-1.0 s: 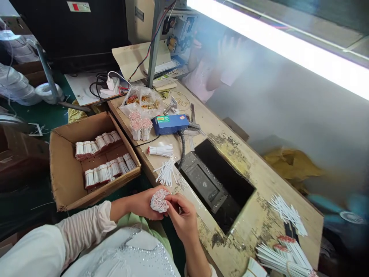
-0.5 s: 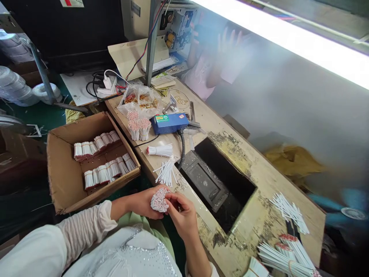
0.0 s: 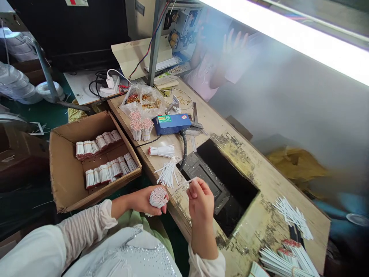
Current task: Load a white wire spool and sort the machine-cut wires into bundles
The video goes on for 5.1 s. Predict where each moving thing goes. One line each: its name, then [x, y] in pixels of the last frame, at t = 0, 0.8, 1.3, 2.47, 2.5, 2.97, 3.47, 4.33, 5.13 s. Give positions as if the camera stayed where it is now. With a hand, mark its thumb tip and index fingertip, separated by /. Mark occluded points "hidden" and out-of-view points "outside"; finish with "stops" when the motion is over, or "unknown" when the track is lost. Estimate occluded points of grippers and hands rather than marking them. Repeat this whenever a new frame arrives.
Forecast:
bundle of white wires with pink tips: [159, 198] [160, 198] [159, 198] [157, 191] [157, 191] [152, 184] [162, 186] [163, 197] [161, 202]
left hand: [164, 220]/[167, 201] [160, 204]/[166, 197] unknown
right hand: [190, 180]/[189, 183] [168, 193]/[166, 196] [169, 195]/[166, 198] [187, 167]/[184, 169] [186, 167]/[183, 169] [172, 181]/[174, 180] [153, 198]/[155, 184] [156, 214]/[154, 211] [169, 200]/[169, 203]

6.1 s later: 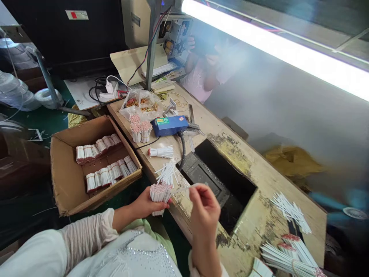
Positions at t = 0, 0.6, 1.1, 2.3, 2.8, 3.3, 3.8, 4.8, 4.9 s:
bundle of white wires with pink tips: [160, 197] [157, 194] [160, 193] [159, 190] [157, 195] [157, 192] [157, 191] [152, 193] [153, 193]
left hand: [170, 207]/[172, 191] [168, 204]/[170, 192] [171, 203]/[173, 194] [171, 204]/[172, 189] [167, 204]/[168, 192] [167, 199]/[168, 188] [171, 202]/[170, 197] [163, 200]/[162, 192] [163, 200]/[162, 194]
right hand: [190, 188]/[190, 189] [172, 186]/[173, 183] [166, 195]/[164, 193] [163, 193]/[161, 194] [186, 173]/[186, 175] [166, 189]/[165, 188] [165, 191]/[162, 189] [177, 171]/[178, 172] [173, 171]/[175, 168]

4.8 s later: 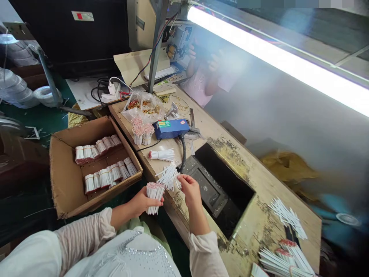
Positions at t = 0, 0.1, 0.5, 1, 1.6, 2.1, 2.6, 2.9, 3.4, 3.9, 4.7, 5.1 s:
bundle of white wires with pink tips: [154, 197] [155, 197] [160, 199] [164, 197] [195, 232] [220, 259] [239, 262] [239, 270] [237, 272] [235, 271] [240, 271] [232, 248]
left hand: [164, 204]/[164, 196] [165, 204]/[164, 198] [171, 210]/[168, 206] [176, 209]/[175, 206] [209, 255]/[204, 236] outside/[233, 261] outside/[250, 275] outside outside/[244, 276] outside/[247, 269] outside/[243, 276] [256, 269]/[248, 259]
right hand: [179, 175]/[180, 176] [174, 174]/[176, 171] [171, 204]/[171, 193] [165, 214]/[171, 203] [182, 250]/[181, 231] [206, 273]/[203, 256] [231, 275]/[241, 255] [227, 275]/[244, 258] outside/[261, 273] outside/[248, 267] outside/[261, 273] [230, 264]/[245, 250]

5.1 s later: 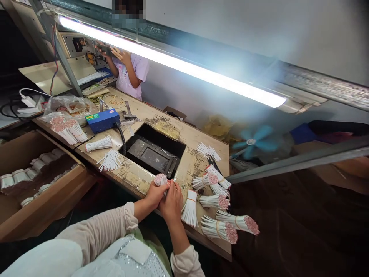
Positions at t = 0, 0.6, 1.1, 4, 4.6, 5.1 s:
bundle of white wires with pink tips: [161, 182] [164, 183] [159, 193] [22, 173] [26, 162] [30, 152]
left hand: [171, 184]/[170, 182] [174, 194]/[170, 179] [166, 197]/[170, 187] [28, 165]/[37, 168] unknown
right hand: [164, 194]/[171, 179] [159, 193]/[159, 183] [155, 209]/[152, 200] [80, 110]/[81, 112] [80, 108]/[84, 109] [62, 95]/[70, 99]

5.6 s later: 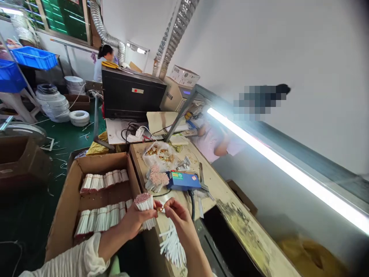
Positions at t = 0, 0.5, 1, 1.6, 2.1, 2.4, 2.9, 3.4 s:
bundle of white wires with pink tips: [146, 210] [178, 275] outside outside outside outside outside outside
yellow rubber band: [162, 207] [189, 267] outside outside outside outside outside outside
left hand: [158, 212]/[158, 207] outside outside outside outside outside outside outside
right hand: [166, 205]/[166, 211] outside outside outside outside outside outside outside

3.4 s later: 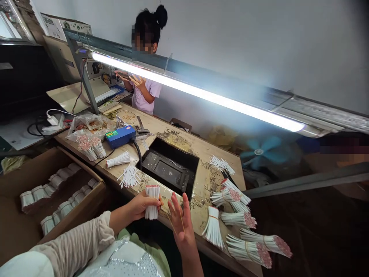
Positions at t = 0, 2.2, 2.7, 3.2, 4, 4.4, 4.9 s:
bundle of white wires with pink tips: [152, 201] [202, 210] stops
bunch of loose white wires: [129, 175] [131, 174] [133, 174] [131, 177] [135, 183] [129, 188] [123, 173]
yellow rubber band: [181, 219] [203, 206] stops
left hand: [161, 204]/[162, 202] [135, 174]/[126, 172] [136, 173]/[133, 170] [133, 173]/[141, 174] [140, 177]/[141, 175] [135, 184]/[141, 188] [124, 163]/[124, 169]

